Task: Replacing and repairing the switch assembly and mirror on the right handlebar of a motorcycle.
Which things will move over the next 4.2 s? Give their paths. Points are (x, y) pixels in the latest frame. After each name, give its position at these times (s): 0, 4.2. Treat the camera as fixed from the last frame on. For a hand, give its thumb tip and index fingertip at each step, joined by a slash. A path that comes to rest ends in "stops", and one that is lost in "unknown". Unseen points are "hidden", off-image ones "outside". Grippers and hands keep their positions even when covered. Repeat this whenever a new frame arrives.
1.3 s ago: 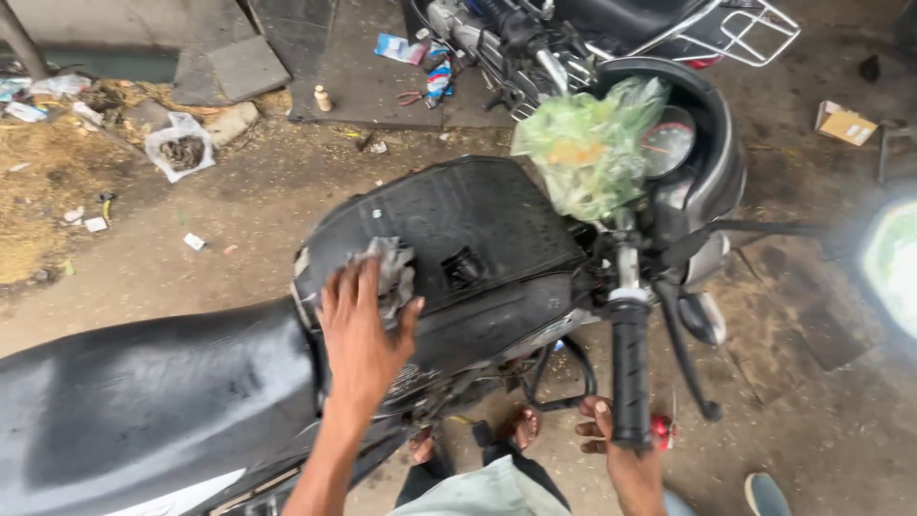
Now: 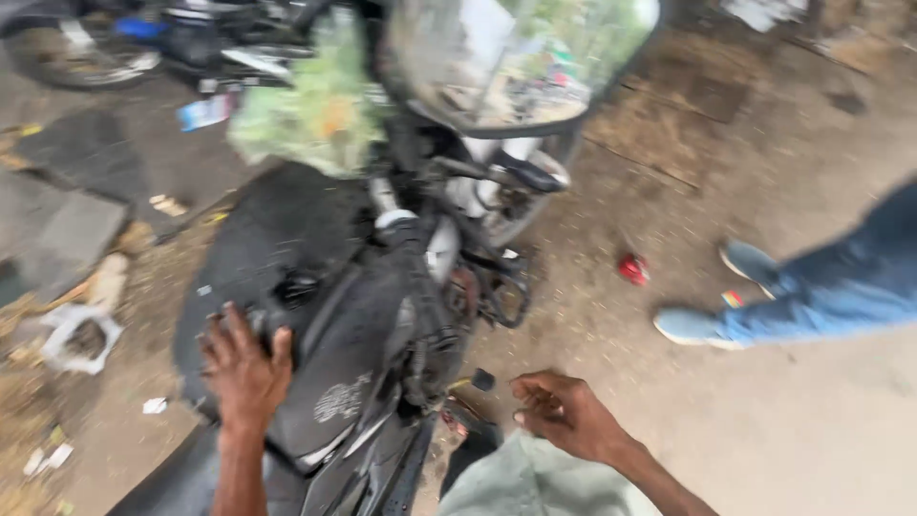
right hand: (529, 422)/(521, 385) outside

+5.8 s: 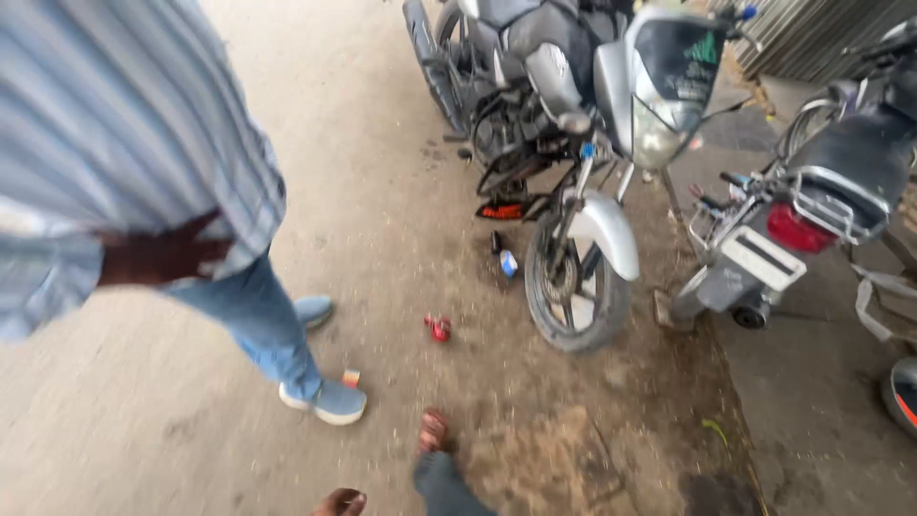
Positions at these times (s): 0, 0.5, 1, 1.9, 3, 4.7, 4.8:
metal T-handle socket wrench: hidden (557, 217) (681, 1) outside outside outside outside

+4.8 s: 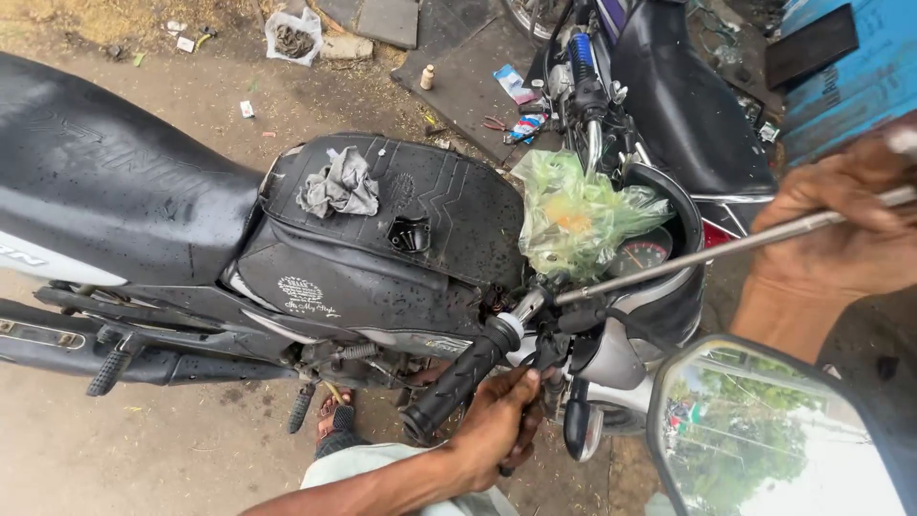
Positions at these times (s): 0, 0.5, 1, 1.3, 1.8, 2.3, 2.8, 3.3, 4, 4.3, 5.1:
metal T-handle socket wrench: (752, 241) (739, 238) (731, 218) (721, 242) (728, 191) (648, 301) (590, 381) (611, 385) (431, 414) (375, 423) (368, 186)
black rear-view mirror: (774, 437) (774, 437) (774, 437) (765, 369) (761, 406) (771, 424) (757, 360) (777, 419) (697, 387) stops
left hand: (538, 381)/(558, 385) (538, 372)/(554, 384) (539, 369)/(555, 381) (553, 371)/(561, 381) (544, 368)/(552, 379) (549, 360)/(547, 348) (563, 366)/(561, 356) (553, 374)/(554, 391) (493, 369)/(504, 379) (418, 433)/(429, 417) (362, 200)/(351, 196)
right hand: outside/(912, 160) (894, 163)/(854, 163) outside/(858, 163) (881, 145)/(790, 155) outside/(839, 98) (644, 327)/(678, 278) (555, 306)/(573, 300) (573, 321)/(582, 317) (556, 384)/(561, 371) (517, 386)/(506, 371) (491, 348)/(469, 331)

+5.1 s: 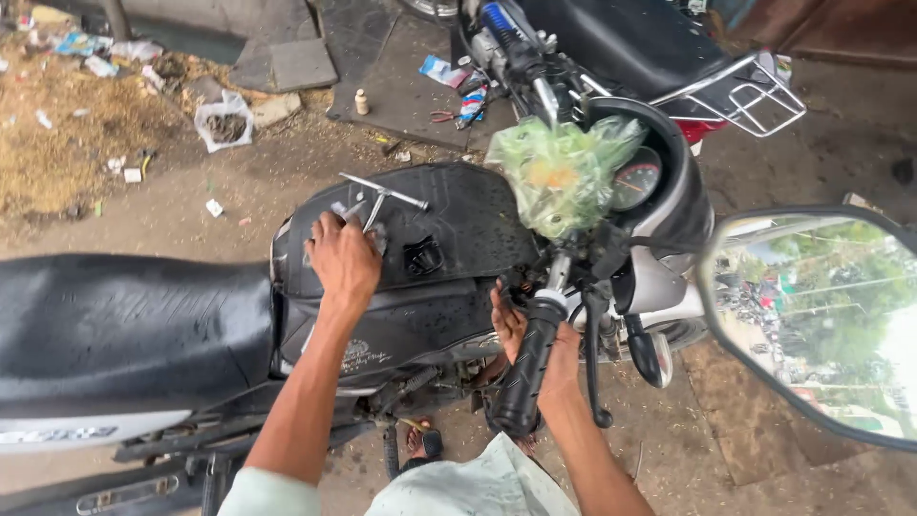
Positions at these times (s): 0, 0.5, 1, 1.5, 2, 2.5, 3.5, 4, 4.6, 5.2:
metal T-handle socket wrench: (367, 222) (354, 247) stops
motorcycle handlebar with black grip: (546, 310) (550, 308) (543, 317) (541, 306) (538, 297) (536, 289) (539, 297) (551, 297) (575, 291) (550, 309)
black rear-view mirror: (817, 322) (739, 345) (701, 323) (767, 332) (799, 267) stops
black wired switch housing: (513, 298) hidden hidden hidden hidden hidden hidden (545, 304) (565, 302) (544, 317)
left hand: (372, 237)/(360, 238) (548, 393)/(517, 310) (519, 383)/(503, 310) (501, 417)/(489, 360) (429, 461)/(416, 423) (501, 306)/(495, 258) (534, 314)/(506, 268) (580, 321)/(555, 280) (633, 304)/(593, 269) (578, 320)/(533, 258)
right hand: (546, 313)/(520, 307) (540, 316)/(524, 305) (547, 310)/(538, 304) (551, 309)/(551, 304) (519, 303)/(529, 295) (520, 312)/(523, 311) (525, 338)/(525, 317) (519, 323)/(513, 302) (522, 331)/(527, 317) (517, 339)/(514, 319)

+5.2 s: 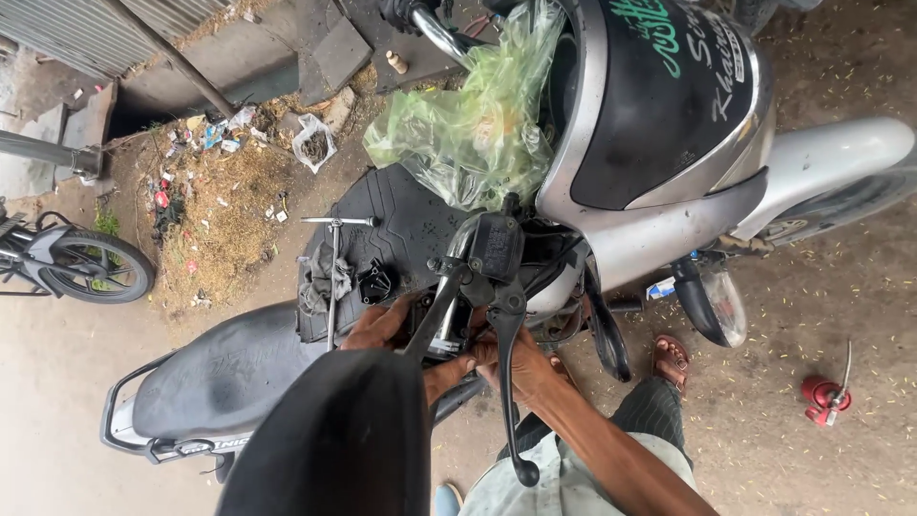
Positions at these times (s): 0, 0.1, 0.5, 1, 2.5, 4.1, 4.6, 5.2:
motorcycle handlebar with black grip: (443, 350) (442, 351) (442, 348) (445, 337) (468, 336) hidden hidden (427, 354)
black wired switch housing: (477, 335) (477, 334) (478, 339) (475, 332) (453, 309) (470, 318) (446, 306) (452, 331)
left hand: (465, 363)/(417, 291) (462, 367)/(414, 294) (462, 366)/(436, 305) (467, 355)/(409, 294) (435, 305)/(466, 315) (451, 335)/(480, 326) (422, 324)/(457, 324) (440, 318)/(475, 331)
right hand: (476, 353)/(475, 326) (474, 352)/(478, 334) (484, 366)/(486, 343) (481, 347)/(483, 320) (742, 450)/(738, 393) unknown

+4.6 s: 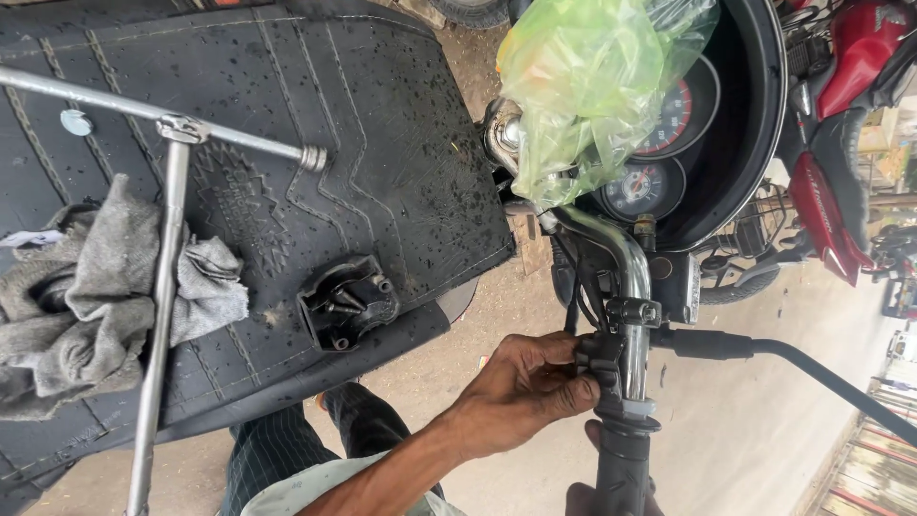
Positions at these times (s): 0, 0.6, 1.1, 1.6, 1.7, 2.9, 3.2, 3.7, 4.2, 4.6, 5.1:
motorcycle handlebar with black grip: hidden (608, 429) (607, 439) (712, 454) (706, 450) (625, 422) (641, 398) (616, 410) (619, 408) (623, 438) (623, 438)
black wired switch housing: (598, 361) (580, 385) (568, 382) (564, 370) (562, 368) (555, 370) (574, 362) (591, 364) (586, 357) (566, 355) (565, 342)
left hand: (595, 396)/(610, 380) (601, 380)/(604, 380) (550, 367)/(575, 372) (567, 359)/(592, 359) (561, 365)/(590, 365) (537, 425)/(565, 334) (567, 403)/(586, 339) (584, 400)/(597, 346) (588, 383)/(582, 330) (565, 387)/(564, 329) (557, 368)/(566, 339)

